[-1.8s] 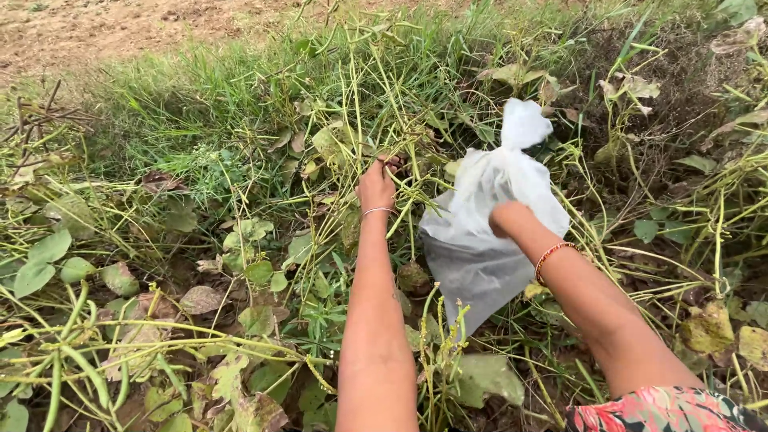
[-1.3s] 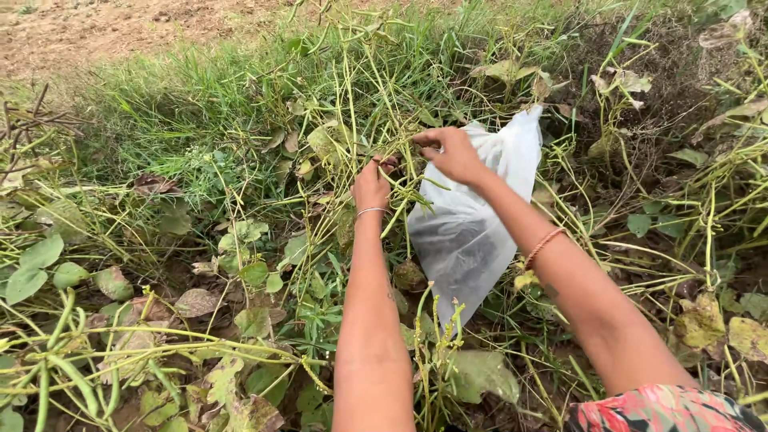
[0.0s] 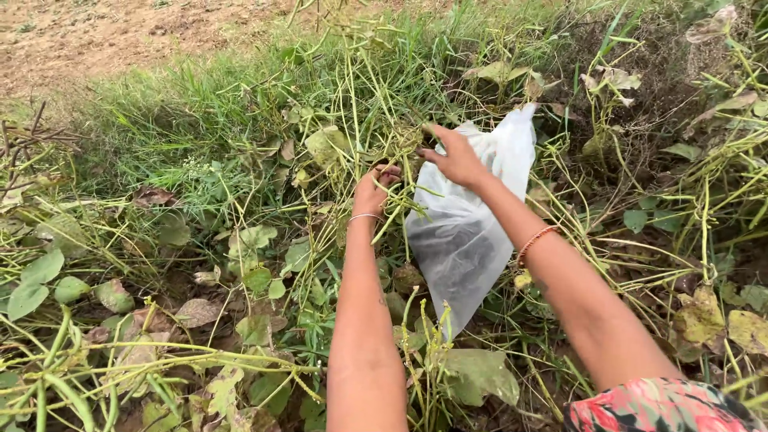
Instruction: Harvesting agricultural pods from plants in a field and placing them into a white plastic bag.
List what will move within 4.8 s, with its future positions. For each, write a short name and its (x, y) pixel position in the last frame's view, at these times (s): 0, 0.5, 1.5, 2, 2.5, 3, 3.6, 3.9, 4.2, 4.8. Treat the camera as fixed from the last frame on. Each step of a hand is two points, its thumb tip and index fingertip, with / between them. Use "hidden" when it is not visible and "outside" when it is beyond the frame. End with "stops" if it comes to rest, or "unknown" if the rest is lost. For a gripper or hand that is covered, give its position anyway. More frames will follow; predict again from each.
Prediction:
left hand: (389, 174)/(397, 172) (398, 178)/(407, 178) (398, 179)/(404, 179) (392, 177)/(400, 175) (397, 182)/(394, 174) (395, 178)/(389, 172) (397, 176)/(392, 168) (401, 169)/(403, 170) (402, 173)/(402, 172) (406, 176)/(407, 176)
right hand: (421, 154)/(424, 132) (456, 136)/(452, 138) (433, 151)/(429, 150) (474, 160)/(473, 154) (396, 180)/(400, 171) (443, 132)/(440, 127) (437, 117)/(431, 118) (445, 101)/(434, 109) (452, 122)/(443, 124) (427, 142)/(424, 150)

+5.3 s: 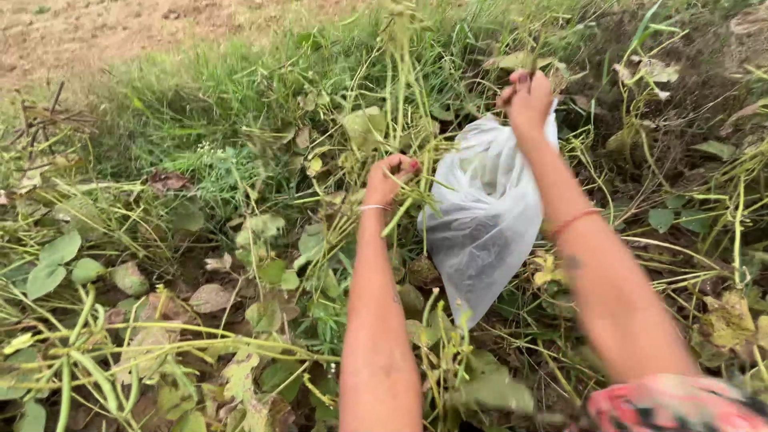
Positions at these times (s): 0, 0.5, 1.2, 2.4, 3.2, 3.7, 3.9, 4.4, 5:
bunch of bean stalks with green pods: (406, 125) (404, 121) (403, 120) (413, 129) (429, 131) (403, 123) (402, 122) (421, 124) (407, 70)
left hand: (416, 165)/(416, 167) (407, 155)/(409, 160) (412, 158)/(413, 160) (418, 176)/(417, 168) (430, 191)/(435, 182) (366, 163)/(345, 150) (364, 161)/(353, 147) (378, 166)/(376, 146) (447, 62)/(446, 60)
right hand: (523, 82)/(514, 80) (448, 154)/(449, 145) (439, 131)/(437, 128) (468, 60)/(458, 64) (410, 176)/(409, 168) (396, 150)/(376, 133) (394, 151)/(378, 143) (391, 158)/(399, 158) (465, 40)/(458, 43)

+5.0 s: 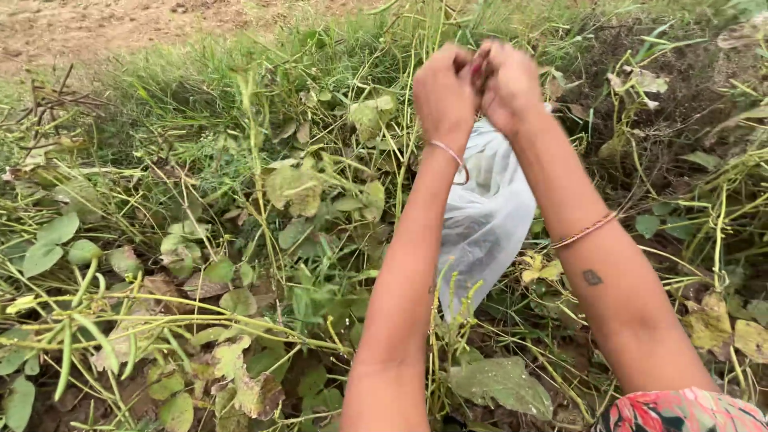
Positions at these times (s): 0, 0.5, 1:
bunch of bean stalks with green pods: (432, 72) (424, 113) (424, 113)
thin green bean stalk: (254, 144) (270, 131) (288, 163)
left hand: (471, 66)/(470, 63) (275, 97)/(277, 88) (281, 206)/(285, 213)
right hand: (490, 44)/(483, 48) (491, 144)/(495, 134) (342, 219)/(332, 230)

